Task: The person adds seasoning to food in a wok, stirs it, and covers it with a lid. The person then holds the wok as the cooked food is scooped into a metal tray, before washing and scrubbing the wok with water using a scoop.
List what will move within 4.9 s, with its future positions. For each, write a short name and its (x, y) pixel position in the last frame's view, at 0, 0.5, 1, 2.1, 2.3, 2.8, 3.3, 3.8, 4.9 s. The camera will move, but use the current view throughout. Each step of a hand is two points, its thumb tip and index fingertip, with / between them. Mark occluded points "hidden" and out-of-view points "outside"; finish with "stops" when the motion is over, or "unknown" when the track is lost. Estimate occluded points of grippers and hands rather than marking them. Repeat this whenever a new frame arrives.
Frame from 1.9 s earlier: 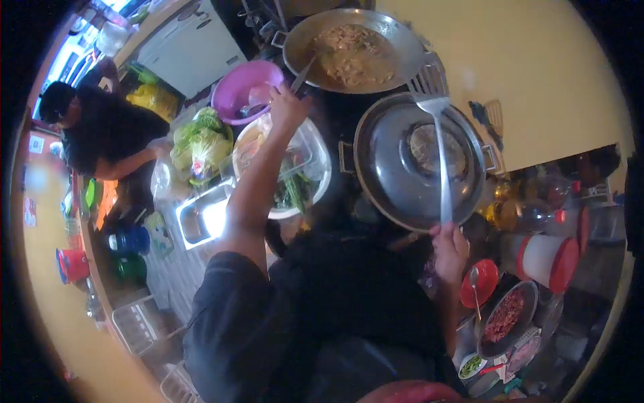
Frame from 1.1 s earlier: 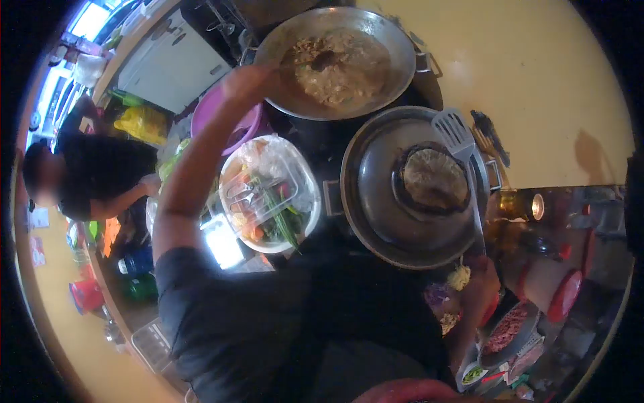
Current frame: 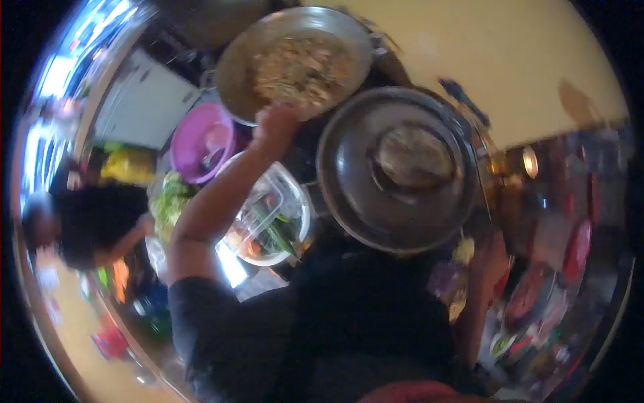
long-handled metal serving spoon: (285, 104) (240, 79) (262, 69) (278, 116) stops
slotted metal spatula: (481, 181) (471, 194) (466, 213) hidden hidden hidden hidden hidden (476, 293)
round gray pot holder: (414, 158) (414, 158) (414, 158) (414, 158) (410, 155) (414, 154) (413, 153) (408, 146) hidden
left hand: (283, 117)/(284, 115) (217, 98)/(214, 95) (253, 79)/(250, 81) (239, 131)/(243, 126) (222, 131)/(223, 131) (257, 129)/(259, 133) (231, 148)/(231, 145) (240, 308)/(240, 305) (337, 321)/(335, 321)
right hand: (487, 236)/(492, 225) (472, 250)/(480, 235) (468, 251)/(475, 238) (428, 189)/(432, 170) (414, 169)/(410, 149) (423, 172)/(412, 148) (418, 168)/(410, 150) (414, 167)/(412, 150) (563, 297)/(569, 284)

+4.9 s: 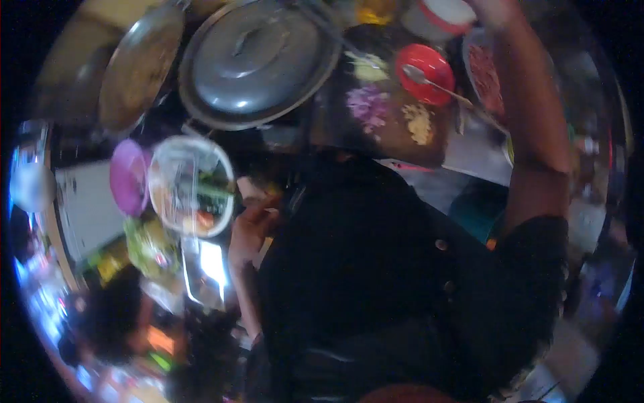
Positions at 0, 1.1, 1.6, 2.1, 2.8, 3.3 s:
round gray pot holder: hidden (463, 94) (324, 69) (237, 163) (215, 236) (215, 222)
rectangular metal tray: (206, 270) (206, 270) (206, 270) (213, 281) (215, 296) (214, 282)
red and teal pot holder: hidden hidden hidden hidden (179, 270) (191, 237)
left hand: (275, 210)/(281, 214) (357, 180)/(355, 173) (250, 255)/(248, 250) (229, 282)/(231, 282) (229, 298)/(238, 295) (191, 245)/(192, 245)
right hand: outside (486, 105)/(476, 94) (367, 81)/(353, 72) (231, 178)/(226, 166) (203, 257)/(200, 247) (203, 231)/(199, 223)

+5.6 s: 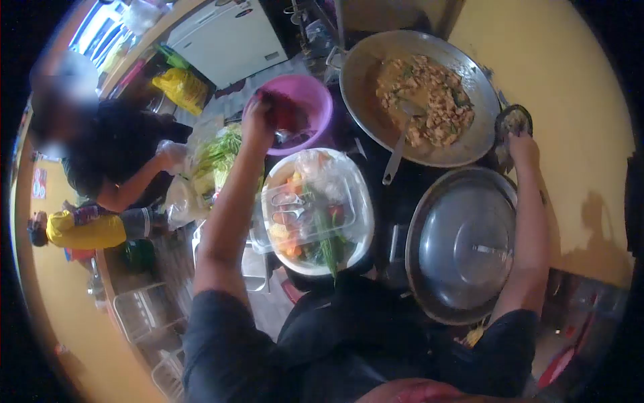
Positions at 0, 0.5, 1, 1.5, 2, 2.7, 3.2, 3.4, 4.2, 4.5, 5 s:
large metal wok: (420, 99) (420, 100) (402, 108) (285, 186) (244, 220) (237, 224) (242, 218) (237, 217) (240, 219) (239, 220) (248, 218)
long-handled metal serving spoon: (401, 142) (402, 147) (393, 179) (292, 281) (258, 308) (248, 324) (236, 321) (219, 320) (197, 318) (191, 319) (188, 312)
round gray pot holder: (513, 131) (508, 127) (507, 117) (463, 135) (379, 155) (381, 141) (387, 133) (379, 131) (384, 151) (390, 156) (401, 153)
red and teal pot holder: (279, 111) (335, 58) (295, 79) (172, 171) (151, 238) (145, 252) (153, 250) (152, 245) (157, 235) (157, 235) (160, 228)
left hand: (273, 113)/(275, 106) (337, 47)/(335, 57) (295, 73)/(293, 80) (161, 177)/(162, 175) (139, 227)/(146, 230) (136, 239)/(142, 242) (144, 235)/(150, 239) (142, 230)/(149, 234) (148, 223)/(155, 225) (145, 220)/(152, 225) (149, 214)/(157, 219)
right hand: (512, 133)/(521, 137) (506, 126)/(505, 128) (505, 118)/(502, 107) (462, 134)/(449, 127) (382, 145)/(378, 137) (377, 127)/(377, 124) (381, 117)/(381, 122) (378, 120)/(374, 123) (382, 134)/(385, 136) (384, 138)/(388, 140) (400, 136)/(403, 138)

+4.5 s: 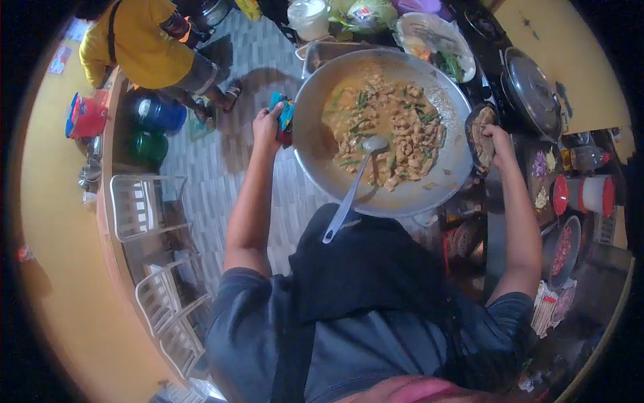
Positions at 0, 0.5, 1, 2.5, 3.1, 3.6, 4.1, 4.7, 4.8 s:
long-handled metal serving spoon: (353, 188) (349, 183) (345, 178) (321, 90) stops
round gray pot holder: (482, 138) (484, 139) (484, 136) (484, 130) (485, 127) (484, 124) (482, 117) stops
red and teal pot holder: (284, 119) (285, 114) (285, 111) (287, 103) (288, 121) (288, 113) (284, 109) stops
left hand: (279, 102)/(281, 109) (282, 99)/(282, 105) (283, 98)/(282, 103) (278, 94)/(295, 98) (282, 93)/(300, 97) (283, 93)/(292, 91) stops
right hand: (484, 130)/(482, 130) (488, 131)/(487, 133) (488, 130)/(488, 134) (491, 124)/(489, 125) (489, 122)/(488, 124) (488, 118)/(489, 123) (487, 114)/(487, 117) stops

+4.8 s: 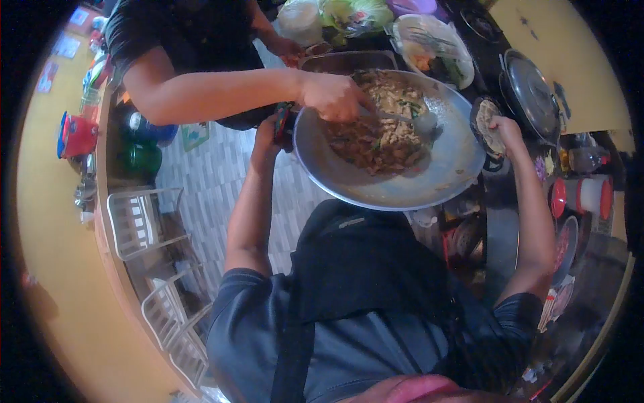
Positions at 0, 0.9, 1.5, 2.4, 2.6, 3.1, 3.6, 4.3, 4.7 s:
round gray pot holder: (488, 127) (483, 118) (482, 116) (482, 112) (482, 111) (486, 114) (486, 114) (487, 111) (485, 106)
left hand: (282, 112)/(291, 110) (277, 115)/(287, 115) (277, 122)/(283, 122) (272, 113)/(280, 110) (273, 111)/(280, 109) (269, 111)/(279, 108) (274, 112)/(285, 110) (268, 107)/(281, 102) (269, 111)/(280, 105)
right hand: (492, 124)/(491, 128) (488, 113)/(488, 118) (486, 111)/(486, 115) (485, 109)/(485, 113) (487, 107)/(486, 111) (489, 111)/(489, 115) (488, 108)/(488, 112) (489, 107)/(488, 112) (488, 102)/(487, 106)

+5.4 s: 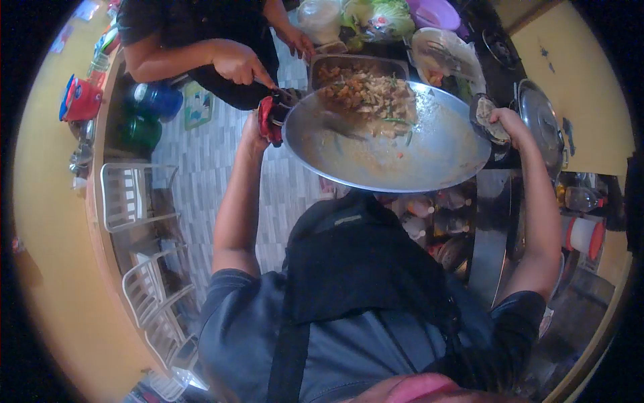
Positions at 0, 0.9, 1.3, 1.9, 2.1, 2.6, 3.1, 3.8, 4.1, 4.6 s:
large metal wok: (386, 135) (389, 134) (390, 131) (391, 124) (393, 124) (391, 121) (397, 120) (403, 116) stops
round gray pot holder: (488, 119) (491, 116) (491, 109) (490, 96) (489, 86) (490, 79) (493, 72) stops
red and teal pot holder: (273, 117) (273, 118) (273, 122) (271, 126) (274, 128) (273, 128) (275, 132) (281, 133) (281, 128) (279, 125)
left hand: (266, 96)/(280, 95) (267, 97)/(281, 95) (265, 99)/(280, 96) (264, 104)/(276, 101) (271, 107)/(280, 105) (265, 106)/(278, 106) (269, 113)/(279, 111) (274, 112)/(286, 111) (273, 108)/(284, 107) (276, 107)/(287, 103)
right hand: (493, 118)/(492, 123) (495, 115)/(496, 118) (495, 108)/(497, 112) (495, 95)/(498, 98) (493, 86)/(497, 94) (494, 76)/(491, 82) (496, 71)/(494, 77) stops

